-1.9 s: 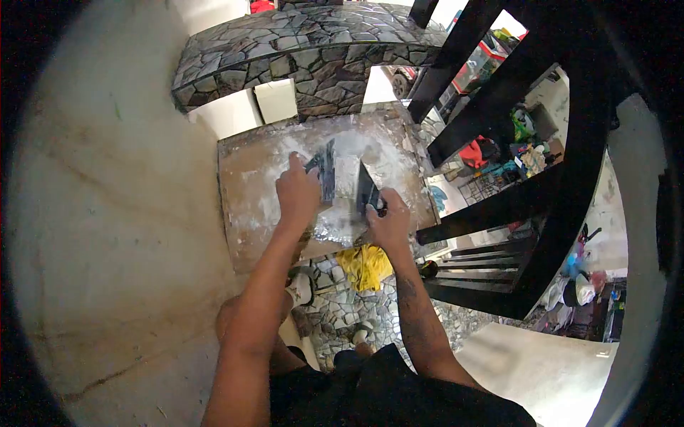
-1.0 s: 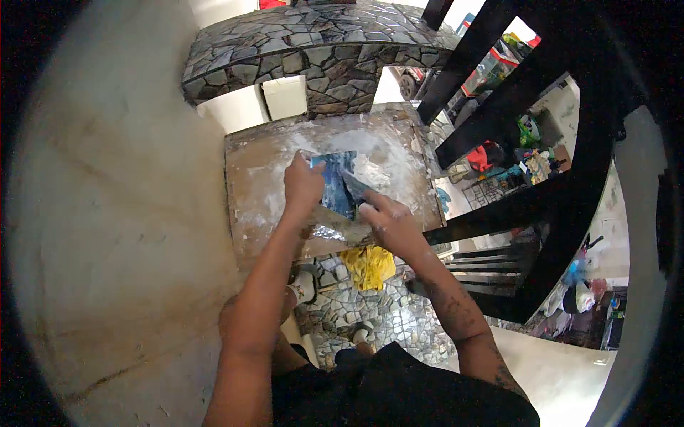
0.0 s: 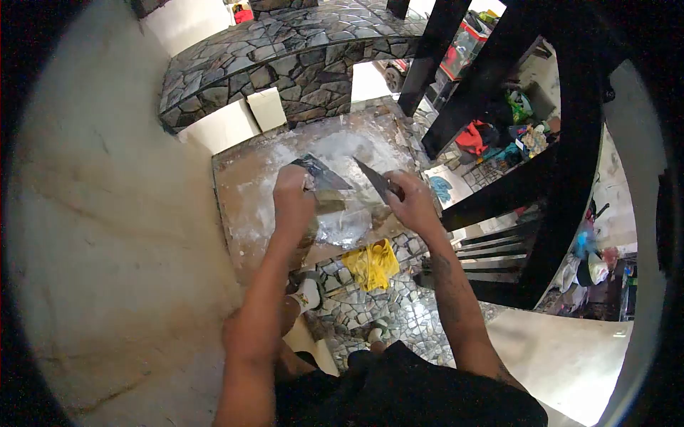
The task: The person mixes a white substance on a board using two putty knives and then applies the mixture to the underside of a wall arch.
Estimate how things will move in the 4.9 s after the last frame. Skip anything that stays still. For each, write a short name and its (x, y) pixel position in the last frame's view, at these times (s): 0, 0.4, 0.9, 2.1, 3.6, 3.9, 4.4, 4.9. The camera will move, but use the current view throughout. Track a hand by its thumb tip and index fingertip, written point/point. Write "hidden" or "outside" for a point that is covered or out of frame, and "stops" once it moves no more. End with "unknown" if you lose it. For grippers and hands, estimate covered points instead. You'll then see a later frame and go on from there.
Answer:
wide blue-steel putty knife: (320, 175) (326, 176) (323, 184) (340, 196) (385, 260) (385, 263) (363, 260) (364, 257)
dark putty knife with black grip: (377, 181) (363, 201) (375, 163) (356, 212) (416, 219) (373, 203) (365, 208) (366, 211)
left hand: (303, 187)/(306, 175) (312, 189)/(316, 179) (311, 191)/(312, 179) (322, 192)/(314, 176) (376, 261)/(370, 253) (379, 266)/(366, 256) (356, 264)/(353, 263) (349, 262)/(347, 265)
right hand: (390, 197)/(389, 181) (391, 212)/(381, 202) (385, 167)/(379, 159) (353, 211)/(359, 199) (429, 223)/(416, 210) (388, 206)/(378, 199) (380, 211)/(370, 205) (383, 215)/(373, 210)

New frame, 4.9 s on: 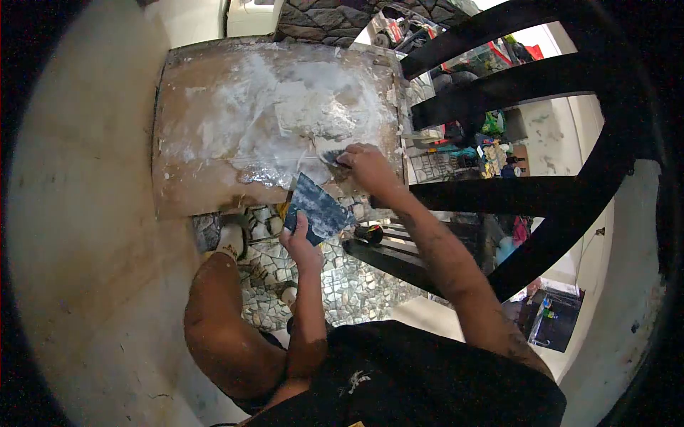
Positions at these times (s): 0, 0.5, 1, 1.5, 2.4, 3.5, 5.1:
wide blue-steel putty knife: (316, 210) (313, 215) (398, 261) (413, 320) (409, 321) (350, 238) (335, 231)
dark putty knife with black grip: (332, 156) (350, 163) (468, 280) (437, 324) (443, 317) (386, 304) (405, 313)
left hand: (298, 212)/(294, 214) (302, 216)/(297, 216) (391, 267)/(385, 245) (411, 322)/(410, 299) (403, 318)/(399, 300) (350, 223)/(344, 214) (309, 249)/(321, 217)
right hand: (352, 166)/(342, 158) (368, 168)/(362, 155) (464, 294)/(477, 264) (423, 341)/(439, 328) (443, 329)/(452, 308) (394, 316)/(389, 291) (376, 341)/(381, 328)

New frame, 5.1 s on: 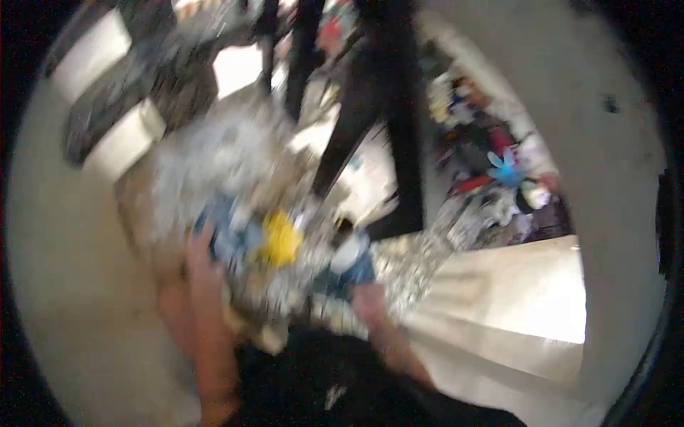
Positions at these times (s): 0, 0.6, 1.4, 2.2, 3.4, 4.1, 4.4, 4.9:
wide blue-steel putty knife: (227, 227) (221, 249) (228, 243) (221, 247) (356, 238) (230, 216) (258, 227) (255, 221)
dark putty knife with black grip: (348, 267) outside outside (545, 11) (412, 284) hidden outside outside
left hand: (217, 247)/(208, 223) (216, 249)/(211, 234) (215, 239)/(213, 227) (212, 242)/(212, 231) (344, 239)/(338, 224) (212, 220)/(220, 207) (239, 218)/(243, 211) (234, 219)/(236, 214)
right hand: (337, 304)/(330, 290) (562, 34)/outside outside (553, 56)/(521, 20) (404, 298)/(410, 287) (590, 48)/outside outside outside

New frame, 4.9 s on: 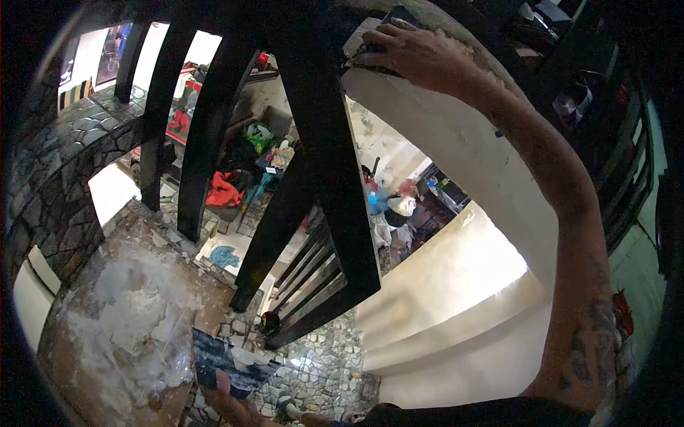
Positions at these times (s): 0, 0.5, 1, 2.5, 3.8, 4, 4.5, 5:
wide blue-steel putty knife: (230, 364) (253, 359) (277, 353) (362, 327) (228, 338) (227, 333) (252, 323) (274, 324)
dark putty knife with black grip: (377, 41) (435, 86) (498, 150) (406, 349) (462, 97) (421, 24) (369, 34) (457, 97)
left hand: (212, 373)/(201, 366) (238, 363)/(225, 358) (266, 359)/(244, 354) (358, 337)/(327, 333) (212, 347)/(202, 338) (212, 343)/(200, 337) (235, 329)/(218, 320) (259, 331)/(241, 325)
right hand: (390, 62)/(358, 54) (437, 109)/(409, 101) (494, 177)/(473, 167) (415, 359)/(399, 357) (472, 124)/(440, 114) (436, 53)/(395, 46) (387, 56)/(354, 51) (462, 126)/(435, 115)

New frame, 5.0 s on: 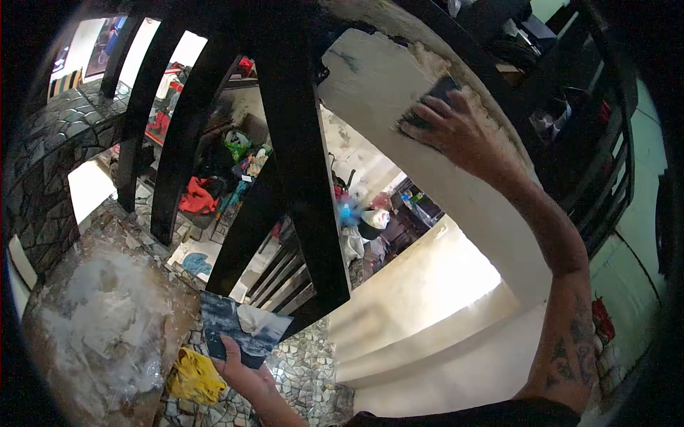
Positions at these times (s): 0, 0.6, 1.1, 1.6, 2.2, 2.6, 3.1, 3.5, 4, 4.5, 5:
wide blue-steel putty knife: (242, 330) (235, 332) (241, 331) (222, 334) (248, 331) (231, 337) (234, 330) (236, 332) (272, 328) (319, 328) (356, 334)
dark putty knife with black grip: (430, 109) (358, 41) (423, 79) (349, 17) (415, 93) (409, 43) (374, 71) (375, 31) (352, 74) (472, 166) (405, 334)
left hand: (226, 336)/(209, 330) (215, 340)/(204, 331) (222, 339)/(205, 335) (206, 346)/(188, 341) (228, 339)/(211, 333) (213, 347)/(196, 338) (217, 339)/(199, 332) (217, 341)/(200, 333) (254, 335)/(237, 329) (311, 333)/(277, 328) (351, 336)/(337, 331)
right hand: (434, 137)/(407, 126) (374, 58)/(339, 51) (432, 108)/(401, 97) (367, 33)/(329, 29) (422, 122)/(393, 112) (419, 75)/(382, 60) (384, 103)/(363, 89) (385, 55)/(352, 41) (356, 104)/(329, 95) (473, 197)/(455, 185) (404, 356)/(402, 321)

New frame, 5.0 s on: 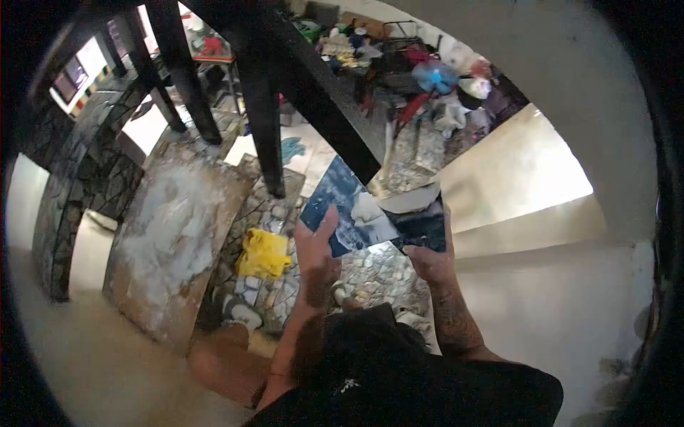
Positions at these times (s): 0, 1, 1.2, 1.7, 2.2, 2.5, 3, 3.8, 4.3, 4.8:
wide blue-steel putty knife: (344, 209) (221, 211) (210, 206) (206, 192) (225, 197) (227, 212) (282, 208) (254, 210) (223, 235) (245, 233)
dark putty knife with black grip: (417, 219) hidden hidden outside outside outside (357, 221) (291, 242) hidden hidden
left hand: (331, 210)/(324, 203) (205, 210)/(209, 194) (194, 208)/(197, 195) (190, 193)/(196, 179) (207, 197)/(215, 184) (212, 213)/(216, 194) (273, 202)/(272, 190) (242, 208)/(232, 207) (199, 229)/(203, 222) (224, 226)/(229, 221)
right hand: (406, 249)/(421, 200) outside unknown

